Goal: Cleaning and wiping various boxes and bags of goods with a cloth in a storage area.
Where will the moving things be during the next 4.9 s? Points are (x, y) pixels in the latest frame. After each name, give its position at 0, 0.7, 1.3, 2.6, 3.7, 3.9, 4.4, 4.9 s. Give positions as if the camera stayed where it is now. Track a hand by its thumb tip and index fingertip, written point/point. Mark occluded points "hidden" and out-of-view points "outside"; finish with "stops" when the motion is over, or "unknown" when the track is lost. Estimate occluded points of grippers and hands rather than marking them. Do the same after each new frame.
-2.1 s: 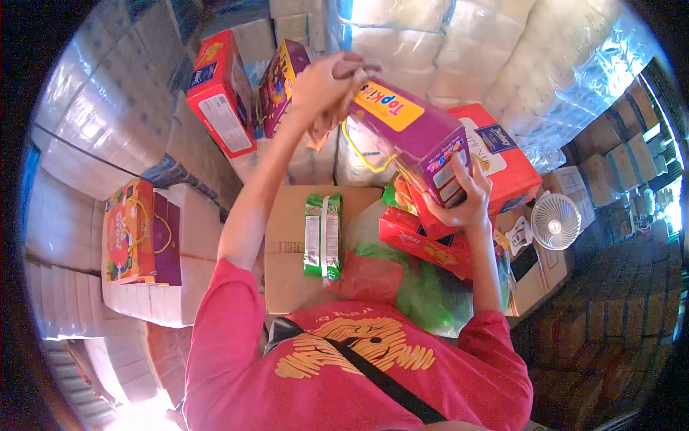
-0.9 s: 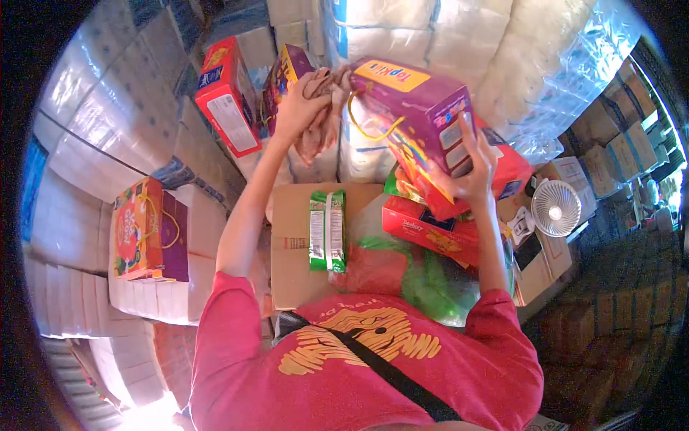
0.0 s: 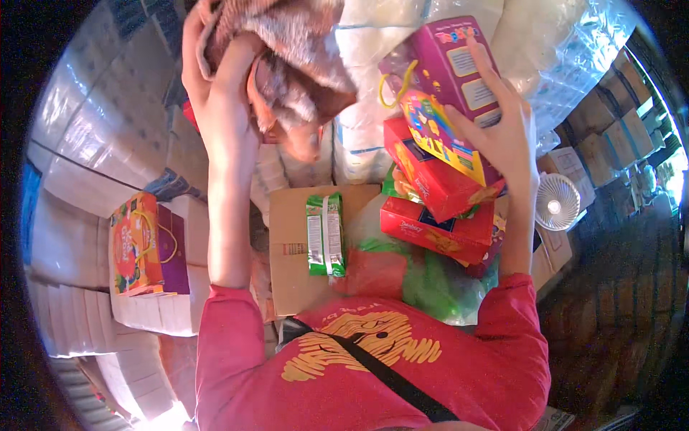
purple TopKids gift box: (447, 108) (447, 126) (412, 88) (374, 97) (381, 142) stops
pinkish-brown cloth: (285, 65) (423, 45) (462, 123) (437, 162) (294, 141) (294, 142) (351, 150) (349, 148)
left hand: (241, 33)/(230, 2) (425, 21)/outside (450, 139)/(468, 128) (434, 190)/(428, 161) (276, 135)/(292, 117) (282, 127)/(277, 105) (355, 178)/(361, 153) (345, 167)/(350, 148)
right hand: (457, 108)/(473, 47) (438, 177)/(516, 117) (413, 169)/(459, 134) (413, 170)/(421, 127) (433, 190)/(405, 177) (422, 184)/(407, 173) (403, 184)/(390, 173) (396, 187)/(385, 177)

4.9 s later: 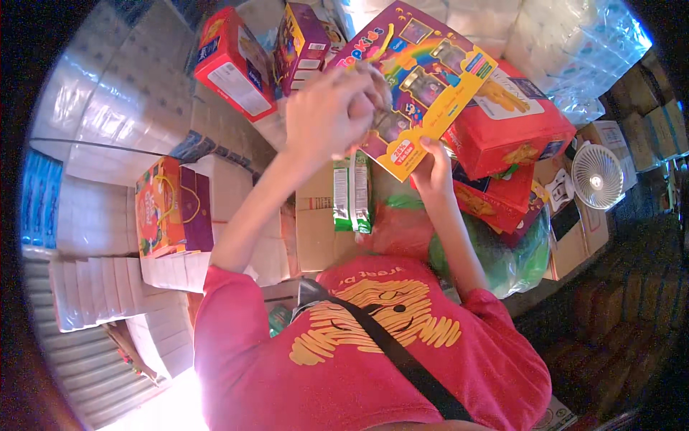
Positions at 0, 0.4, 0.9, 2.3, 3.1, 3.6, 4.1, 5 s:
purple TopKids gift box: (409, 86) (407, 85) (400, 85) (405, 93) (406, 97) stops
pinkish-brown cloth: (364, 95) (348, 107) (388, 131) (411, 74) (436, 71) (438, 65) (396, 29) (378, 41)
left hand: (361, 115)/(365, 94) (347, 111)/(349, 88) (392, 141)/(401, 127) (416, 86)/(419, 70) (445, 82)/(448, 68) (439, 57)/(442, 49) (412, 27)/(405, 16) (388, 44)/(385, 30)
right hand: (422, 139)/(411, 127) (421, 138)/(411, 124) (423, 139)/(412, 127) (420, 147)/(412, 136) (419, 150)/(417, 134) (420, 148)/(413, 134) (421, 154)/(412, 137) (417, 155)/(424, 130)

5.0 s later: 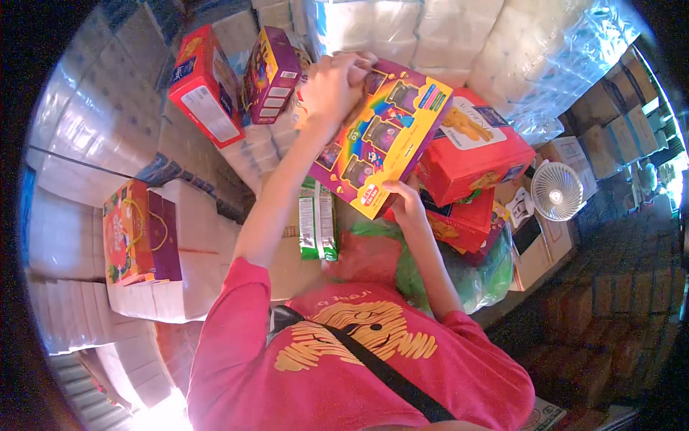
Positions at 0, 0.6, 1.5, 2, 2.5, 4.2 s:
purple TopKids gift box: (374, 134) (376, 138) (375, 140) (387, 147) (391, 140) (474, 123)
pinkish-brown cloth: (350, 73) (383, 59) (423, 105) (391, 89) (350, 177) (389, 54)
left hand: (359, 77)/(358, 62) (395, 56)/(394, 50) (424, 118)/(429, 91) (398, 94)/(393, 75) (356, 183)/(348, 157) (408, 75)/(396, 51)
right hand: (383, 185)/(389, 160) (385, 183)/(382, 164) (403, 173)/(402, 156) (399, 179)/(409, 158) (402, 186)/(416, 159) (522, 124)/(512, 114)

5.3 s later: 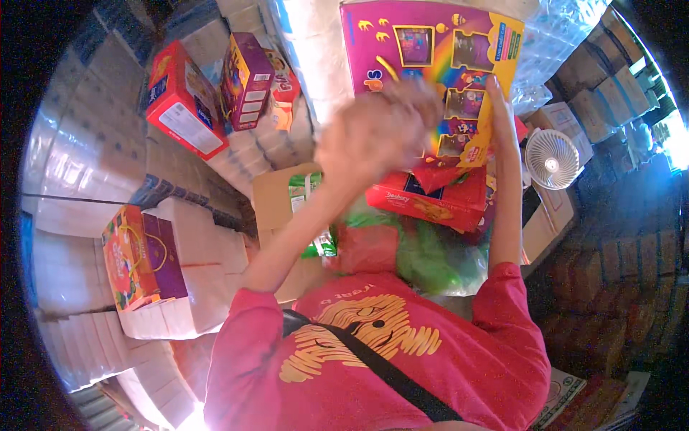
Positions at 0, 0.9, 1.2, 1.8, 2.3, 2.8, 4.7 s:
purple TopKids gift box: (434, 86) (425, 87) (420, 86) (421, 89) (409, 109) (426, 98) (110, 266)
pinkish-brown cloth: (404, 116) (401, 73) (423, 108) (443, 119) (499, 33) (292, 72) (136, 312)
left hand: (390, 145)/(405, 127) (399, 110)/(417, 90) (407, 125)/(432, 116) (421, 131)/(442, 128) (522, 43)/(521, 9) (275, 62)/(261, 32) (124, 309)/(121, 307)
right hand: (485, 75)/(480, 70) (477, 72)/(472, 67) (473, 74)/(469, 70) (470, 84)/(474, 72) (459, 118)/(479, 86) (469, 128)/(475, 116) (148, 272)/(141, 264)

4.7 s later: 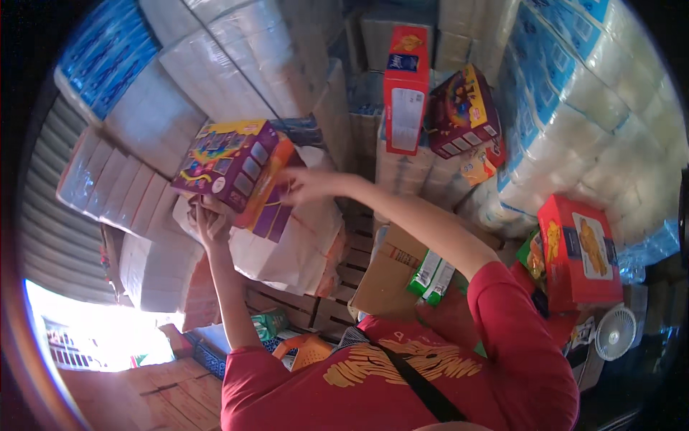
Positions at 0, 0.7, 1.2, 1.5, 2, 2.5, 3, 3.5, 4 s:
pinkish-brown cloth: (211, 215) (402, 270) (410, 284) (400, 256) (423, 262) (530, 200) (549, 187) (523, 164) (529, 180)
green snack bag: (435, 275) (435, 275) (435, 275) (435, 275) (442, 255) (494, 260) (508, 273) (524, 255) (532, 259)
left hand: (200, 203)/(197, 199) (415, 260)/(410, 227) (419, 279)/(421, 245) (402, 240)/(393, 222) (423, 243)/(422, 228) (532, 184)/(545, 140) (545, 195)/(569, 170) (525, 180)/(539, 147) (527, 191)/(535, 154)
right hand: (274, 204)/(265, 189) outside/(588, 427) (587, 313)/(600, 306) (449, 259)/(464, 243) (449, 256)/(453, 249) (517, 242)/(500, 229) (533, 243)/(515, 230) (549, 248)/(530, 230) (554, 254)/(529, 232)

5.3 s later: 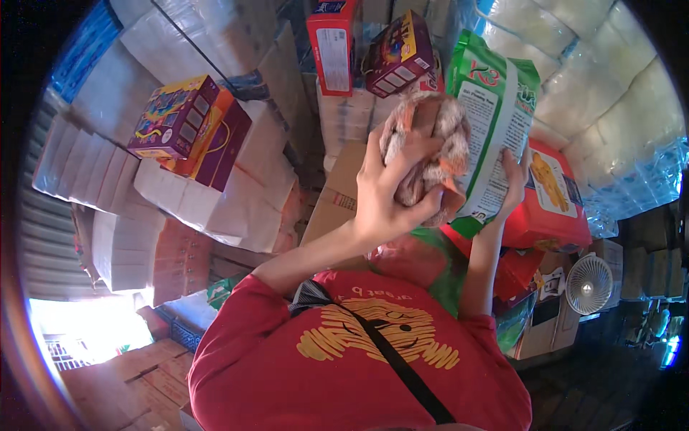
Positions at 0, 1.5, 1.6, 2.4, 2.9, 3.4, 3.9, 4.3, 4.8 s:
pinkish-brown cloth: (428, 151) (393, 104) (420, 149) (392, 74) (405, 76) (425, 78) (452, 155) (454, 178) (462, 180)
green snack bag: (484, 129) (456, 146) (485, 127) (438, 145) (437, 145) (441, 153) (464, 130) (485, 120) (488, 124)
left hand: (434, 186)/(433, 136) (412, 123)/(378, 66) (435, 172)/(419, 116) (409, 82)/(395, 55) (416, 81)/(410, 56) (430, 106)/(437, 81) (452, 182)/(458, 162) (453, 211)/(463, 193) (456, 213)/(470, 197)
right hand: (502, 155)/(503, 127) (471, 194)/(488, 150) (489, 169)/(511, 149) (436, 191)/(461, 126) (436, 186)/(463, 126) (444, 176)/(471, 117) (478, 146)/(500, 117) (491, 141)/(517, 117) (495, 152)/(521, 129)

